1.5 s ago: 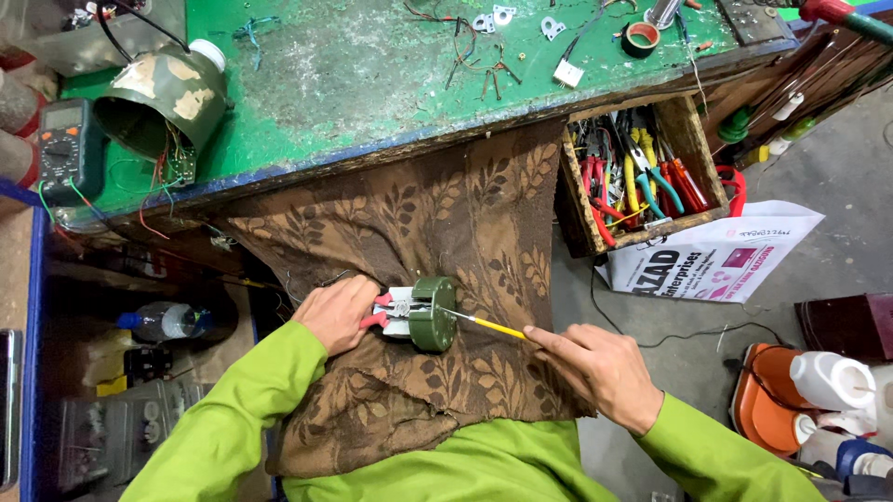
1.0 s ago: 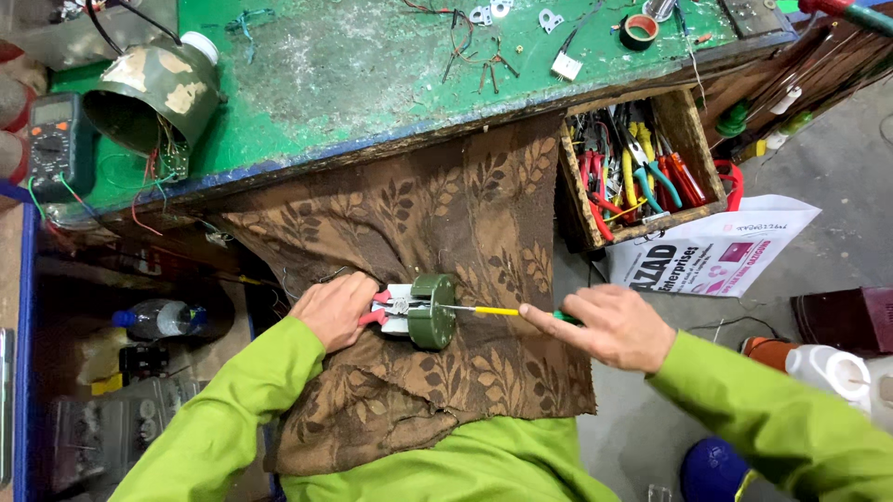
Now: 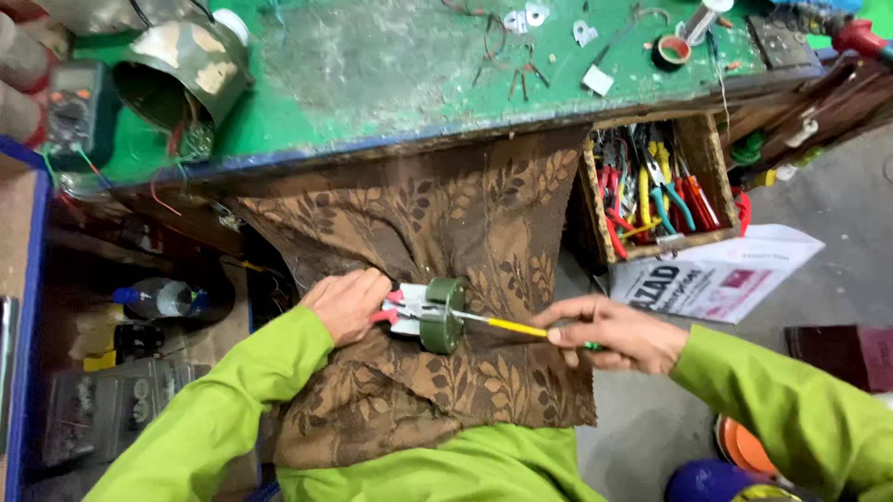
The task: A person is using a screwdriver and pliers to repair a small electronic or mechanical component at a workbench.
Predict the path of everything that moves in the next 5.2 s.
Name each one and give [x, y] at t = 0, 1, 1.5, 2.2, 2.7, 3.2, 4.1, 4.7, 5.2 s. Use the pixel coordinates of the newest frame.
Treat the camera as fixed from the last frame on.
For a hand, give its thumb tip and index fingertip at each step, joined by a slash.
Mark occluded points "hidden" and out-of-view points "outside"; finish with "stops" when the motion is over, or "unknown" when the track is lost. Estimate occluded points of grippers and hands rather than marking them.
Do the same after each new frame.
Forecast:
yellow screwdriver with green handle: [530, 330] [523, 328] [622, 247] [632, 179] stops
red-handled pliers: [392, 307] [392, 307] [356, 300] [450, 317] [682, 184] hidden hidden hidden hidden
black battery on round green base: [430, 314] [429, 310] [431, 303] [431, 303] [425, 306] [425, 305] [413, 324] [430, 378] [443, 316]
left hand: [381, 312]/[380, 297] [381, 313]/[378, 295] [351, 312]/[346, 289] [466, 362]/[461, 310] [403, 329]/[397, 275] [405, 337]/[410, 269] [463, 361]/[421, 263] [461, 440]/[404, 333] [408, 386]/[385, 282]
right hand: [556, 341]/[527, 334] [544, 334]/[528, 333] [647, 288]/[630, 252] [496, 345]/[489, 272] [646, 197]/[667, 178] [619, 221]/[622, 209] [436, 364]/[445, 266] [446, 398]/[461, 312] [445, 359]/[466, 266]

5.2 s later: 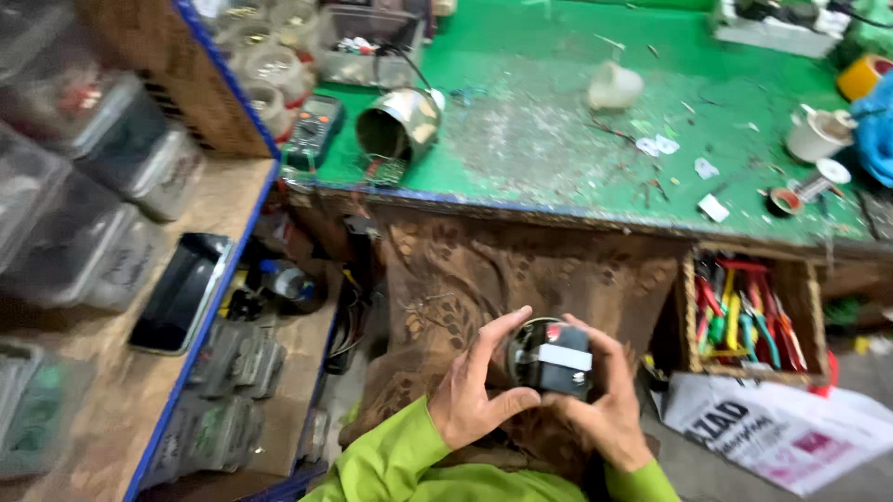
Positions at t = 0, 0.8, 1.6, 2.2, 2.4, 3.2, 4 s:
black battery on round green base: [554, 357] [574, 162] [556, 166] stops
left hand: [533, 396]/[521, 313] [497, 366]/[498, 344] [495, 396]/[486, 398] [490, 377]/[485, 375] [491, 374]/[490, 372] unknown
right hand: [542, 396]/[576, 324] [551, 174]/[598, 150] [554, 373]/[562, 379] [554, 372]/[568, 382] [553, 368]/[561, 375] [551, 379]/[555, 385] [572, 384]/[569, 390]

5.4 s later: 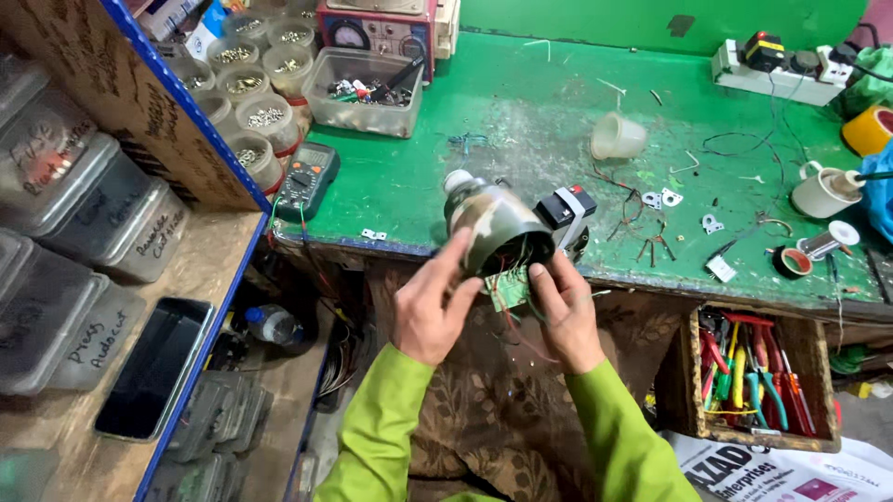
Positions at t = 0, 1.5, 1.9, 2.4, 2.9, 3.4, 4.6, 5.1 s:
green torch housing with peeling paint and wiring: [495, 231] [452, 258] [451, 260] [462, 260] [474, 277] [450, 243] [454, 162] [455, 156]
small round wired switch: hidden hidden hidden hidden hidden hidden [485, 265] [520, 269]
left hand: [476, 275]/[464, 234] [413, 263]/[442, 235] [417, 247]/[445, 232] [429, 260]/[433, 238] [447, 266]/[440, 243] [400, 221]/[435, 213] [406, 149]/[439, 144] [438, 152]/[415, 160]
right hand: [532, 266]/[525, 245] [495, 322]/[502, 310] [509, 309]/[520, 305] [505, 298]/[513, 298] [500, 298]/[516, 286] [552, 285]/[558, 257] [506, 284]/[538, 241] [510, 275]/[528, 253]

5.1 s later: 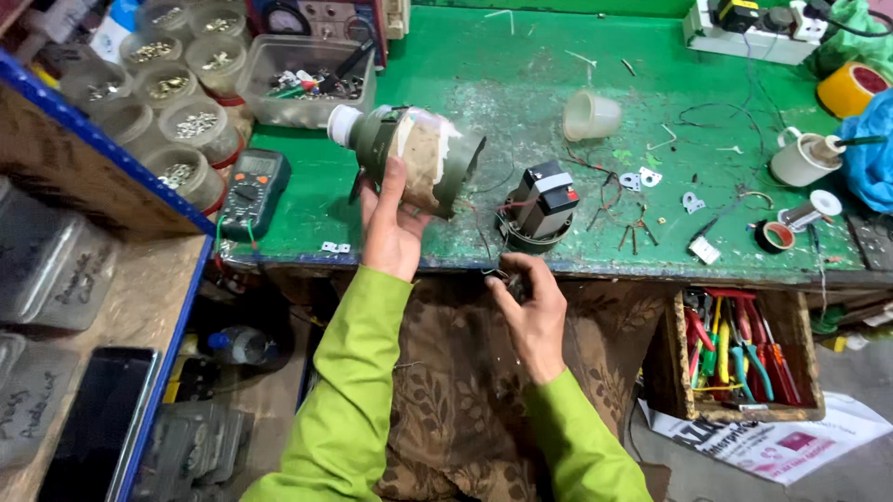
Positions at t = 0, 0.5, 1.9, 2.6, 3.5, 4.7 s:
small round wired switch: [498, 276] [514, 289] [509, 277] [505, 270] [504, 222] [510, 223]
left hand: [395, 160]/[373, 164] [434, 156]/[373, 163] [505, 279]/[500, 263] [504, 279]/[495, 257] [506, 232]/[499, 207] [486, 233]/[505, 218]
right hand: [488, 283]/[505, 258] [507, 303]/[515, 269] [511, 298]/[551, 253] [512, 290]/[530, 262] [542, 323]/[549, 300] [531, 349]/[530, 332]

